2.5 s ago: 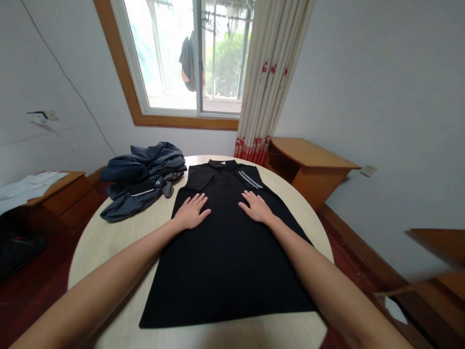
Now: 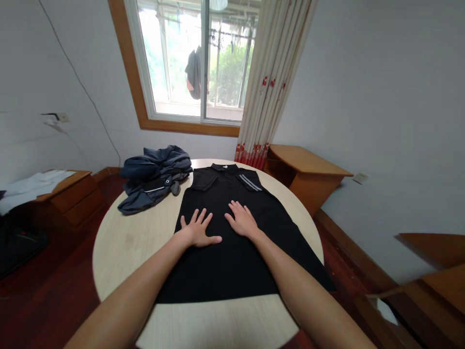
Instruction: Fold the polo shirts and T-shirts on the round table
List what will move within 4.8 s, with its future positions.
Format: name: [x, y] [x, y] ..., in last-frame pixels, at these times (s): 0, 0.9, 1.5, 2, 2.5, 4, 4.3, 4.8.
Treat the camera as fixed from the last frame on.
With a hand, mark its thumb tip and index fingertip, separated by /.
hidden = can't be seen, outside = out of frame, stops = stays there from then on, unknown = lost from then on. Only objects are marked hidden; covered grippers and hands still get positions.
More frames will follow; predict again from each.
black polo shirt with striped sleeve: [227, 225] [227, 225] [224, 223] [228, 224] [228, 223] [240, 223] [241, 219] [237, 216]
left hand: [221, 238]/[213, 215] [198, 210]/[191, 200] [191, 209]/[186, 204] [196, 214]/[195, 211] [202, 233]/[188, 232] [197, 183]/[201, 179] [203, 173]/[206, 173] [217, 177]/[214, 172]
right hand: [225, 214]/[227, 204] [232, 209]/[236, 201] [235, 209]/[238, 202] [231, 211]/[232, 205] [230, 213]/[229, 208] [225, 221]/[217, 221] [229, 221]/[222, 220] [237, 229]/[230, 227]

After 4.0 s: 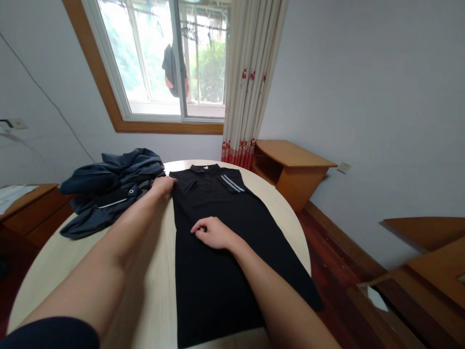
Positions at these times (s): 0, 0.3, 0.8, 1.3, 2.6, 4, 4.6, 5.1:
black polo shirt with striped sleeve: [219, 233] [219, 227] [217, 222] [213, 215] [206, 221] [210, 220] [197, 229] [193, 228]
left hand: [172, 190]/[177, 185] [179, 178]/[182, 178] [196, 180]/[193, 175] [192, 174]/[187, 170] [192, 311]/[186, 281] [200, 268]/[207, 239] [153, 271]/[171, 234] [218, 302]/[223, 278]
right hand: [198, 235]/[189, 235] [202, 235]/[193, 235] [213, 243]/[205, 241] [208, 242]/[205, 234] [208, 272]/[205, 272] [208, 225]/[206, 223] [242, 209]/[242, 209] [233, 221]/[230, 213]

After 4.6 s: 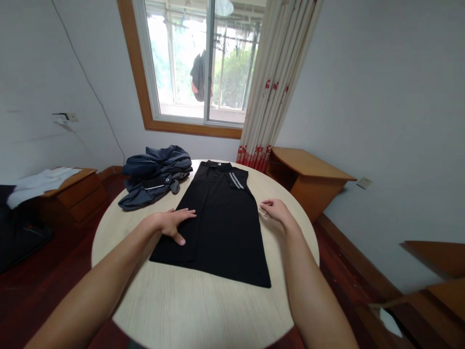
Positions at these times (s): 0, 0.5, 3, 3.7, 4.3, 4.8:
black polo shirt with striped sleeve: [222, 215] [218, 214] [211, 209] [208, 206] [212, 214] [230, 224]
left hand: [185, 243]/[197, 218] [239, 271]/[242, 256] [214, 255]/[218, 257] [195, 263]/[196, 255] [202, 232]/[202, 212] [216, 225]/[215, 218]
right hand: [260, 205]/[259, 205] [251, 214]/[248, 208] [239, 173]/[237, 175] [222, 174]/[226, 172] [221, 191]/[227, 184] [230, 193]/[231, 190]

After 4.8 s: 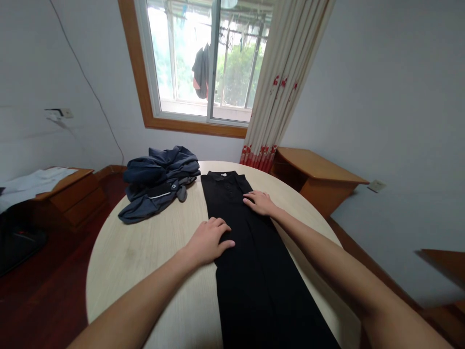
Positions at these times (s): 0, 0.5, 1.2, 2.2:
black polo shirt with striped sleeve: [246, 238] [243, 233] [240, 236] [239, 226]
left hand: [235, 243]/[231, 232] [227, 234]/[221, 218] [230, 227]/[222, 211] [225, 233]/[225, 215]
right hand: [243, 200]/[243, 196] [234, 184]/[238, 178] [238, 196]/[242, 189] [249, 224]/[247, 212]

